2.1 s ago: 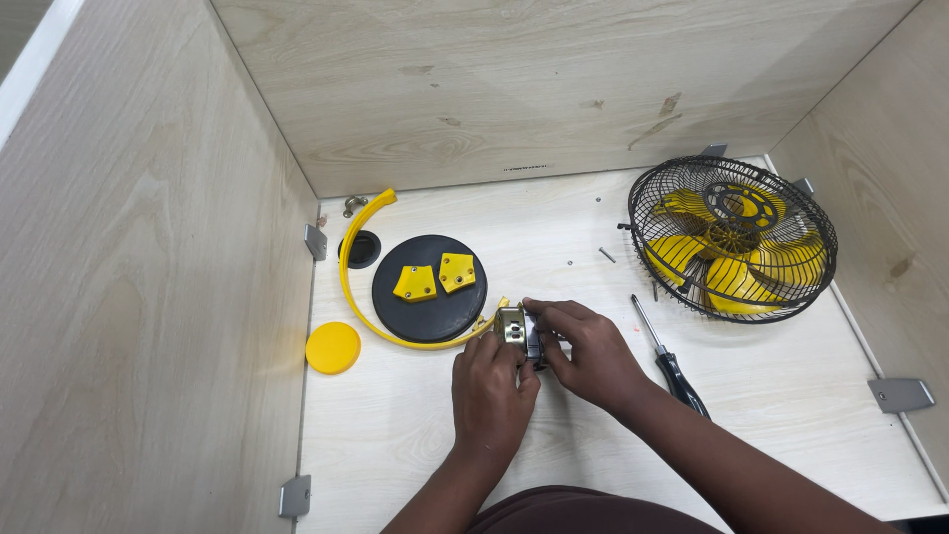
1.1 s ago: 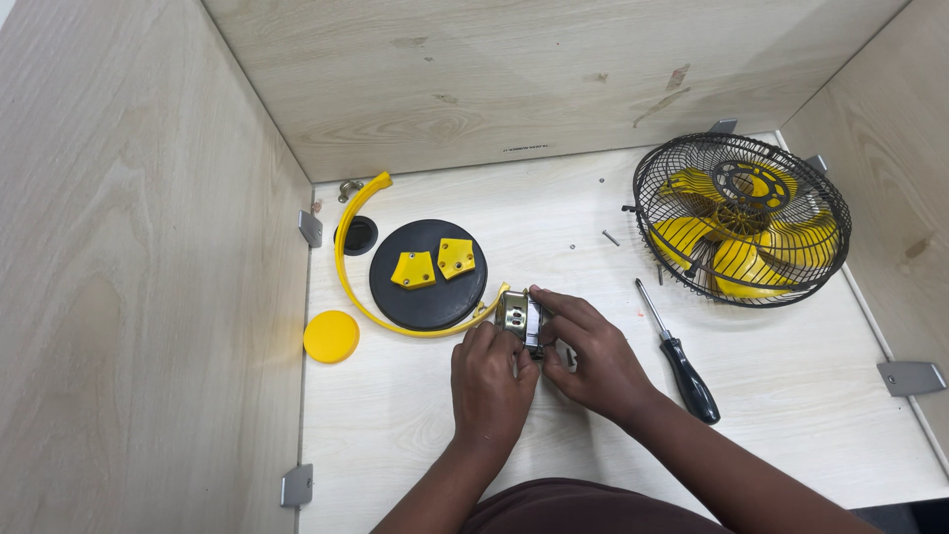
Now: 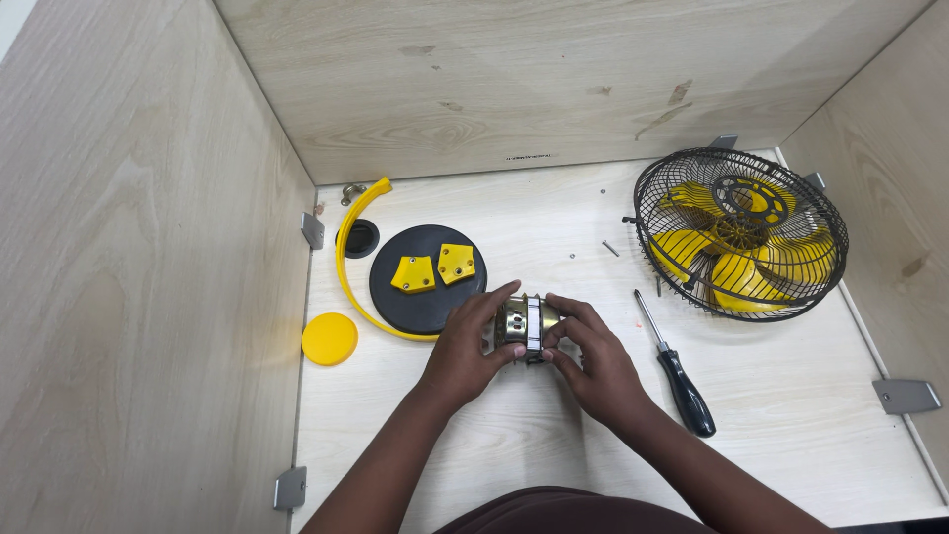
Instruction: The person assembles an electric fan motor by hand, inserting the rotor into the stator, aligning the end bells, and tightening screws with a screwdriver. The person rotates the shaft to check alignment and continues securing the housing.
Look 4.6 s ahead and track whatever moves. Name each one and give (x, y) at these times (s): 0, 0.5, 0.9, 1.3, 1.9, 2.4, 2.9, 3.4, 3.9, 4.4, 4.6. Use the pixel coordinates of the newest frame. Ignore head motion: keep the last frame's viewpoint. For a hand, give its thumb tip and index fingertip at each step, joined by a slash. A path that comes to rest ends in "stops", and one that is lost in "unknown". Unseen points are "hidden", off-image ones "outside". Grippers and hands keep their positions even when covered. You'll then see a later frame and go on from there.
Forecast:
left hand: (523, 359)/(516, 288) (526, 359)/(541, 301) (528, 358)/(537, 299) (530, 361)/(532, 300) (533, 368)/(528, 302) (546, 380)/(535, 309) (547, 365)/(519, 306) (555, 349)/(514, 294) (556, 354)/(536, 292) (559, 356)/(541, 297) (559, 358)/(544, 297)
right hand: (543, 358)/(551, 347) (543, 358)/(553, 341) (542, 353)/(552, 345) (547, 354)/(551, 326) (555, 352)/(554, 353) (566, 366)/(566, 373) (565, 354)/(559, 355) (584, 343)/(570, 342) (586, 341)/(569, 338) (591, 346)/(576, 342) (601, 333)/(582, 321)

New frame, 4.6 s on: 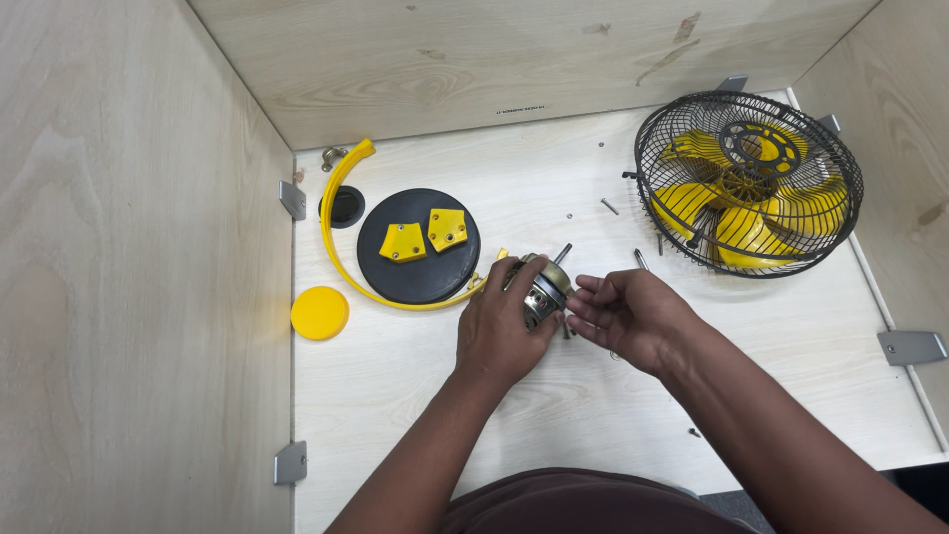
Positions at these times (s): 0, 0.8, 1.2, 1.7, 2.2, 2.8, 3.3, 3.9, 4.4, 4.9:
left hand: (558, 322)/(541, 259) (558, 318)/(538, 256) (555, 315)/(541, 253) (555, 320)/(540, 260) (559, 320)/(540, 259) (558, 331)/(550, 264) (559, 332)/(551, 266) (550, 329)/(542, 262) (543, 332)/(548, 265) (539, 331)/(542, 265)
right hand: (601, 294)/(581, 282) (593, 307)/(570, 301) (582, 300)/(564, 295) (575, 298)/(565, 305) (583, 295)/(570, 301) (577, 303)/(571, 315) (577, 303)/(583, 314) (569, 314)/(567, 302) (563, 320)/(556, 304) (555, 317)/(560, 305)

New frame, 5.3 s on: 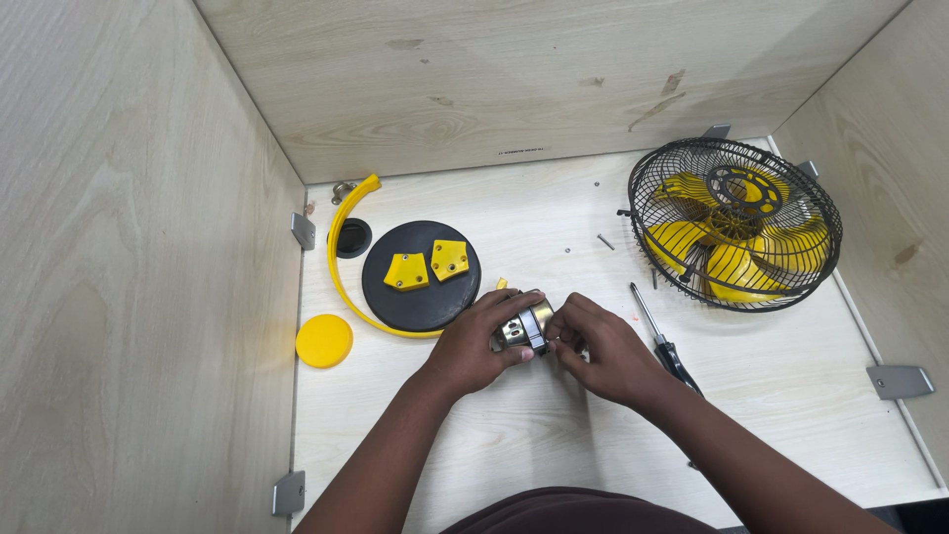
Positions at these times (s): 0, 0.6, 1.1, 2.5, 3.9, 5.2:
metal fan motor with shaft: (526, 326) (527, 327) (530, 322) (527, 313) (536, 311) (537, 302)
left hand: (535, 362)/(541, 295) (536, 361)/(540, 295) (541, 357)/(530, 286) (558, 364)/(527, 346) (527, 349)/(514, 336) (540, 340)/(528, 337)

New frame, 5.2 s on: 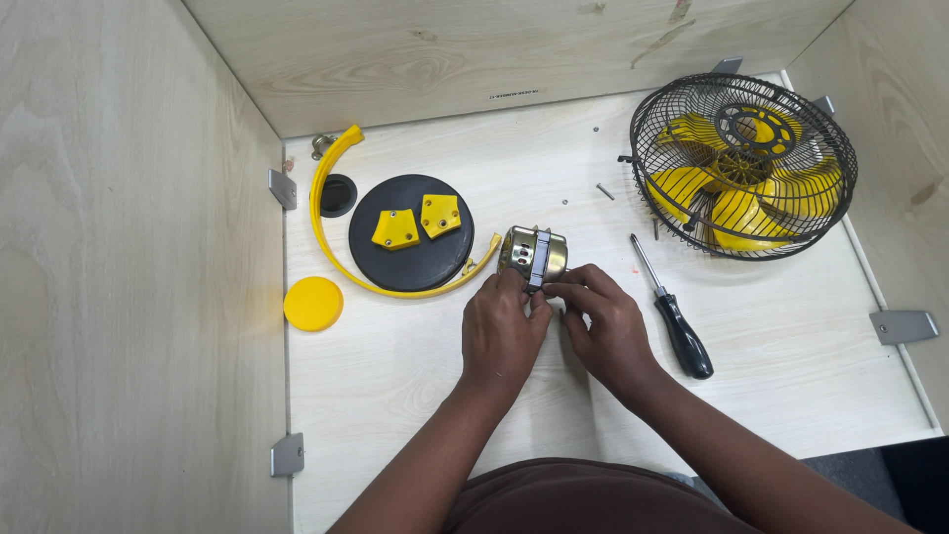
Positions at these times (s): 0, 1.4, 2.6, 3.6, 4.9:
left hand: (538, 298)/(525, 295) (528, 281)/(541, 214) (542, 283)/(552, 222) stops
right hand: (569, 310)/(548, 291) (561, 258)/(563, 257) (565, 266)/(572, 253) (569, 262)/(576, 248) (556, 250)/(568, 244)

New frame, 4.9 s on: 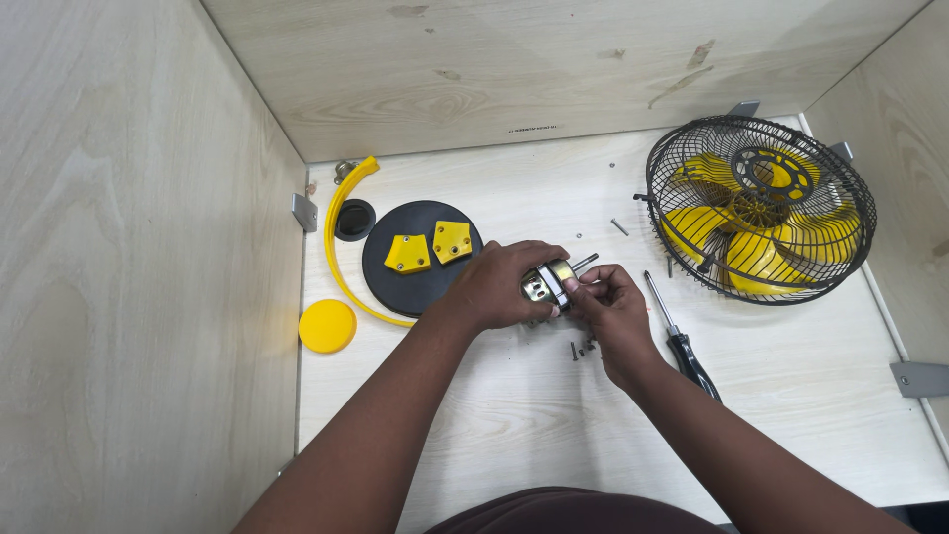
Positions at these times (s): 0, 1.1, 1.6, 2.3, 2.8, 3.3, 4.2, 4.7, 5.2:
left hand: (553, 318)/(565, 257) (553, 317)/(560, 253) (552, 320)/(560, 259) (546, 320)/(564, 272) (552, 320)/(560, 269) (553, 323)/(557, 272) (554, 327)/(568, 276) (556, 330)/(570, 274) (549, 323)/(544, 274)
right hand: (570, 283)/(582, 278) (574, 296)/(585, 287) (568, 288)/(581, 285) (572, 299)/(578, 291) (577, 299)/(580, 289) (576, 291)/(585, 287) (569, 303)/(582, 298) (581, 299)/(591, 301) (657, 341)/(675, 334)

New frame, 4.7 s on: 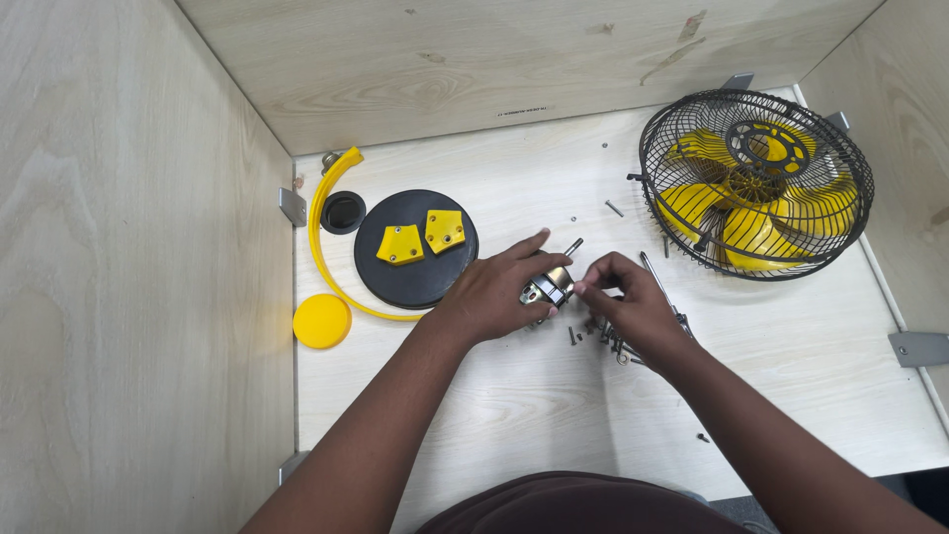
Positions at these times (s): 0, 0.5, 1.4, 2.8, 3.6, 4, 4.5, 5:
metal fan motor with shaft: (547, 288) (542, 278) (533, 288) stops
black-handled screwdriver: (681, 320) (665, 327) (469, 362) (463, 353) (466, 357) (470, 359) stops
left hand: (552, 321)/(565, 263) (545, 315)/(538, 265) (461, 376)/(459, 346) (451, 370)/(452, 344) (457, 372)/(456, 347) (479, 390)/(461, 353) (477, 373)/(462, 381) (478, 373)/(458, 373)
right hand: (577, 288)/(588, 289) (656, 326)/(674, 317) (572, 286)/(567, 253) (569, 288)/(558, 272) (565, 295)/(559, 275) stops

